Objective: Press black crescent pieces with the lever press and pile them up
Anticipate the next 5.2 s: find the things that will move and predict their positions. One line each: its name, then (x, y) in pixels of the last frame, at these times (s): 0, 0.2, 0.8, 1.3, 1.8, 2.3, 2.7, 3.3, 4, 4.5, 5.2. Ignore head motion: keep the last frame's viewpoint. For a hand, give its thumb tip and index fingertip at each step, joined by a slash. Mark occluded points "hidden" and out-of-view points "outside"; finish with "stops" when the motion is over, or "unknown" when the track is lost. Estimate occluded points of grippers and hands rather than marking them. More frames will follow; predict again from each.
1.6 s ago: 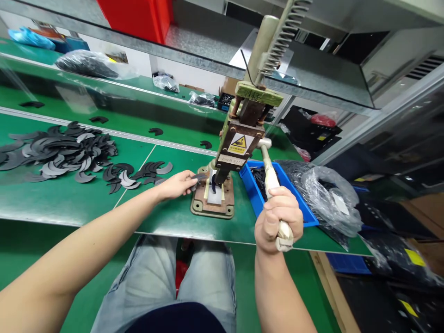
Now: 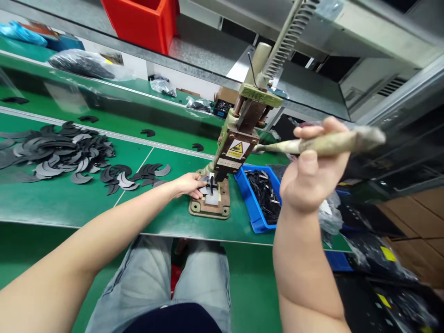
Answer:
black crescent piece: (205, 186) (200, 190) (197, 218) (198, 221) (200, 227) (208, 233) (265, 164) hidden hidden hidden hidden
black crescent piece: (212, 186) (206, 189) (209, 222) (206, 225) (205, 225) (215, 235) (267, 164) hidden hidden hidden hidden
small black connector strip: hidden hidden hidden hidden hidden hidden hidden hidden (280, 196) (206, 237) (208, 236)
left hand: (212, 184)/(204, 185) (207, 187)/(196, 188) (209, 220)/(196, 218) (209, 223)/(197, 221) (205, 222)/(190, 230) (208, 225)/(201, 230) (195, 219)/(189, 223) (194, 218)/(188, 223) (193, 216)/(188, 220) (206, 244)/(209, 233) (209, 238)/(204, 233)
right hand: (315, 157)/(323, 130) (285, 174)/(301, 158) (204, 221)/(204, 219) (205, 227)/(204, 223) (205, 233)/(202, 231) (223, 231)/(218, 228) (271, 164)/(267, 163) (262, 205)/(264, 197) (274, 196)/(272, 195) (216, 240)/(213, 234) (216, 240)/(210, 233)

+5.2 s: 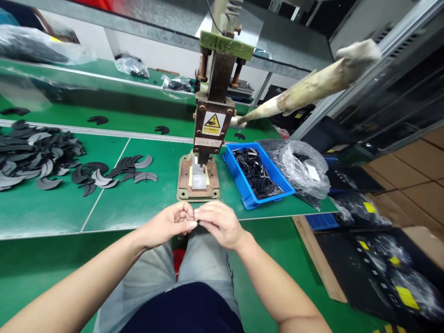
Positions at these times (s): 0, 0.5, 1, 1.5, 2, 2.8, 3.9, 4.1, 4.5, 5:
tape-wrapped press lever: (305, 90) (305, 90) (303, 90) (304, 92) (281, 137) (250, 160) stops
small black connector strip: (196, 219) (181, 200) (175, 207) (193, 169) (199, 170) hidden hidden hidden hidden hidden
black crescent piece: (146, 177) (146, 177) (146, 177) (146, 177) (146, 177) (149, 175) (195, 167) (194, 166) (195, 168) (198, 169)
left hand: (197, 221)/(193, 217) (180, 203)/(186, 189) (173, 207)/(175, 199) (189, 171)/(189, 170) (195, 171)/(198, 172) (147, 177)/(152, 174) (201, 167)/(190, 169) (203, 169)/(192, 169) (204, 169)/(198, 169) (150, 162)/(145, 156)
right hand: (204, 222)/(196, 217) (281, 148)/(284, 138) (323, 93)/(323, 62) (314, 58)/(300, 81) (274, 132)/(272, 148) (244, 184)/(246, 190) (242, 187)/(245, 192) (243, 187)/(246, 192) (246, 185)/(246, 191) (247, 185)/(246, 190)

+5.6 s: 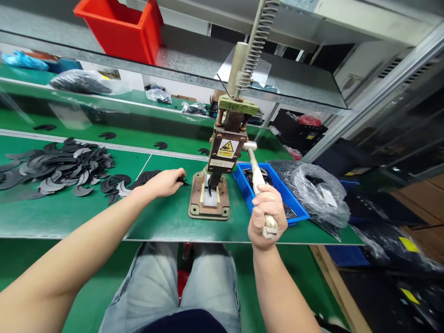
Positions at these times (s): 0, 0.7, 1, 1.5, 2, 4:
tape-wrapped press lever: (259, 184) (260, 184) (260, 184) (272, 171) (300, 134) (300, 134)
black crescent piece: (210, 187) (210, 187) (210, 187) (210, 187) (204, 208) hidden
black crescent piece: (182, 179) (203, 185) (203, 184) (203, 186) (194, 208) hidden
left hand: (183, 184)/(186, 181) (208, 186)/(199, 187) (209, 186)/(201, 185) (209, 186)/(204, 187) (203, 203)/(191, 206) (201, 227)/(191, 236)
right hand: (258, 207)/(256, 213) (258, 209)/(256, 213) (258, 208)/(257, 213) (275, 186)/(278, 174) (216, 210)/(218, 201) unknown

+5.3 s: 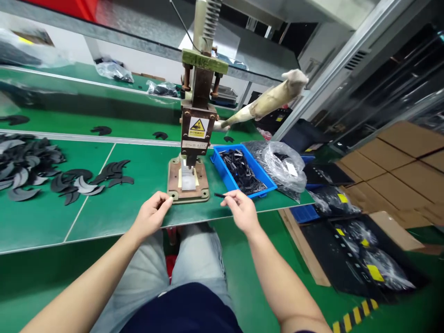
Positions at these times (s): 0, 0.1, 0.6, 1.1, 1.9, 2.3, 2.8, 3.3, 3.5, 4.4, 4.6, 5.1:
tape-wrapped press lever: (262, 105) (262, 105) (262, 105) (262, 105) (262, 105) (262, 105) (257, 120) (233, 158) stops
small black connector strip: (221, 195) (212, 200) (134, 242) (164, 233) (166, 229) (174, 180) (187, 171) hidden hidden hidden hidden hidden
black crescent piece: (121, 180) (121, 180) (121, 180) (121, 180) (121, 180) (121, 180) (121, 180) (121, 180) (127, 179) (155, 173) (161, 175) (173, 166)
left hand: (172, 200)/(169, 206) (172, 201)/(170, 203) (66, 190)/(66, 191) (158, 238)/(163, 227) (164, 230)/(159, 233) (175, 179)/(170, 176) (185, 173)/(187, 174) (175, 176)/(179, 171) (144, 176)/(146, 169) (155, 177)/(156, 177) (161, 178)/(166, 171) (178, 167)/(169, 170)
right hand: (228, 195)/(226, 196) (218, 201)/(215, 202) (140, 239)/(133, 242) (172, 229)/(165, 230) (168, 231)/(165, 232) (260, 137)/(269, 119) (257, 107)/(254, 120) (229, 181)/(230, 186) stops

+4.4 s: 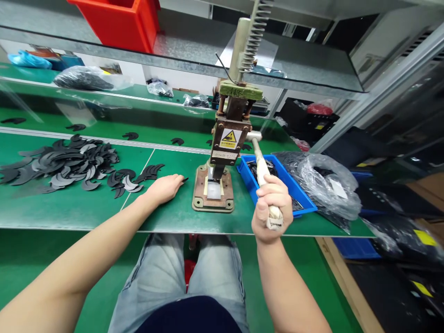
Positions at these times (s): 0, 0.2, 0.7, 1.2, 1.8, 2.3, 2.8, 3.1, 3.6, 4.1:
black crescent piece: (183, 179) (188, 182) (200, 176) (209, 179) stops
black crescent piece: hidden hidden hidden hidden (152, 168) (163, 165) (183, 166) (198, 167) (196, 173) (200, 181)
left hand: (183, 184)/(184, 183) (188, 185)/(192, 179) (205, 176)/(196, 178) (217, 180)/(211, 179) (200, 174)/(199, 175) (163, 173)/(164, 163) (183, 169)/(181, 173) (200, 165)/(202, 172) (202, 180)/(198, 175) (207, 176)/(202, 178)

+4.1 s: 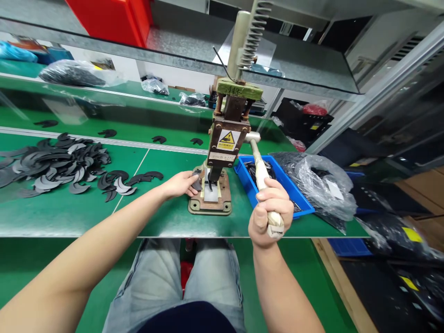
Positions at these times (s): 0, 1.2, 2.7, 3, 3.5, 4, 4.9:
tape-wrapped press lever: (262, 179) (263, 179) (308, 121) stops
black crescent piece: (210, 182) (210, 182) (211, 223) (202, 227) (205, 228) (227, 207) hidden
black crescent piece: (197, 183) (202, 180) (190, 225) (191, 230) (195, 236) (231, 209) hidden
left hand: (204, 177)/(199, 180) (208, 182)/(199, 180) (205, 223)/(192, 222) (197, 219)/(189, 219) (204, 221)/(197, 219) (200, 218)/(196, 224) (198, 224)/(185, 233)
right hand: (258, 206)/(261, 208) (260, 205)/(263, 208) (207, 225)/(207, 220) (205, 228)/(204, 223) (211, 233)/(207, 227) (238, 201)/(232, 199) (266, 195)/(267, 186)

